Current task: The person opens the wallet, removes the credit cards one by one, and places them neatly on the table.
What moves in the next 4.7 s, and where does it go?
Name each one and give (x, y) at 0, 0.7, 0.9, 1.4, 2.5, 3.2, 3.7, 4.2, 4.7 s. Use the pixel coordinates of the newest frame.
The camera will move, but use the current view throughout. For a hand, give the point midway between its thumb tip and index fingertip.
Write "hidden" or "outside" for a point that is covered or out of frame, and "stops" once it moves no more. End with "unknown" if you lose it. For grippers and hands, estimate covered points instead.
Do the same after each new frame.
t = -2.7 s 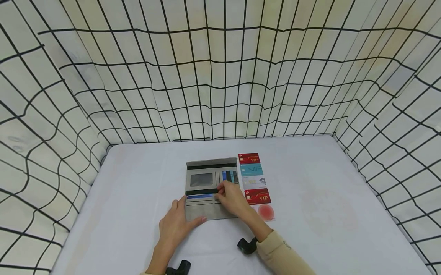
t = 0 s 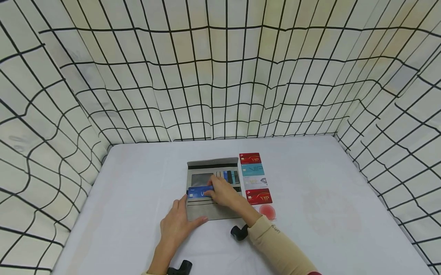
blue VIP card: (201, 192) (200, 191) (201, 190) (207, 183) (225, 169) (243, 159) (254, 157) (264, 156) (271, 155)
right hand: (198, 189) (200, 186) (200, 185) (205, 180) (224, 169) (242, 158) (255, 157) (265, 156) (272, 155)

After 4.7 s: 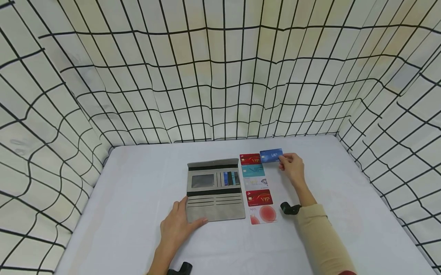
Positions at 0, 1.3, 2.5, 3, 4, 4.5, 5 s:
right hand: (273, 155) (271, 159) (269, 157) (257, 158) (234, 164) (224, 169) (218, 173)

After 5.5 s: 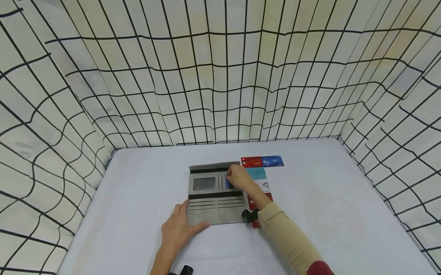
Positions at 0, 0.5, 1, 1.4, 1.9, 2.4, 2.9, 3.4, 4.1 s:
right hand: (218, 176) (220, 178) (219, 177) (219, 176) (223, 175) (224, 176) (222, 180) (225, 176) (227, 178)

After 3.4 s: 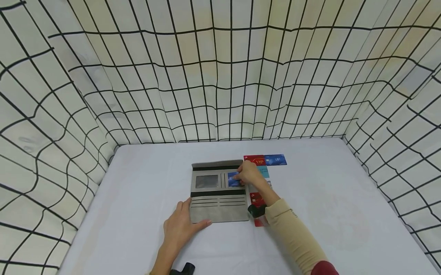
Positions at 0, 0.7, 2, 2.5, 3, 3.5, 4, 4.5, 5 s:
blue VIP card: (235, 180) (236, 179) (244, 177) (247, 174) (252, 171) (264, 168) (277, 167) (281, 169) (281, 171)
right hand: (227, 174) (230, 176) (243, 172) (246, 169) (253, 166) (265, 165) (278, 164) (282, 168) (282, 170)

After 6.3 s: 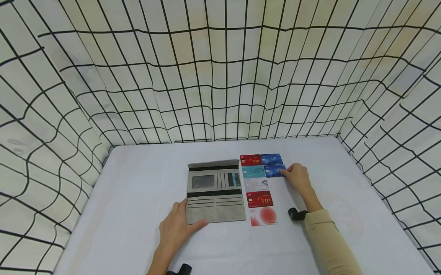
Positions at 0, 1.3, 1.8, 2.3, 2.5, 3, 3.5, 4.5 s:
right hand: (275, 172) (272, 169) (262, 167) (253, 166) (249, 166) (237, 165) (227, 171) (222, 174)

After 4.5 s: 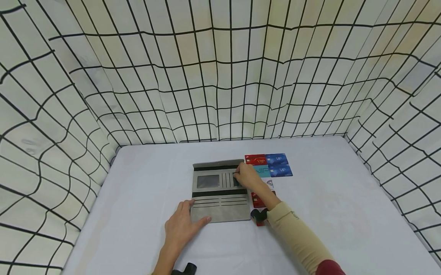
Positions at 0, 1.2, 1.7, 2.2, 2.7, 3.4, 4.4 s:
black card: (235, 180) (236, 179) (238, 179) (239, 179) (240, 179) (242, 178) (247, 177)
right hand: (227, 173) (230, 173) (231, 173) (230, 173) (233, 174) (236, 177) (246, 171)

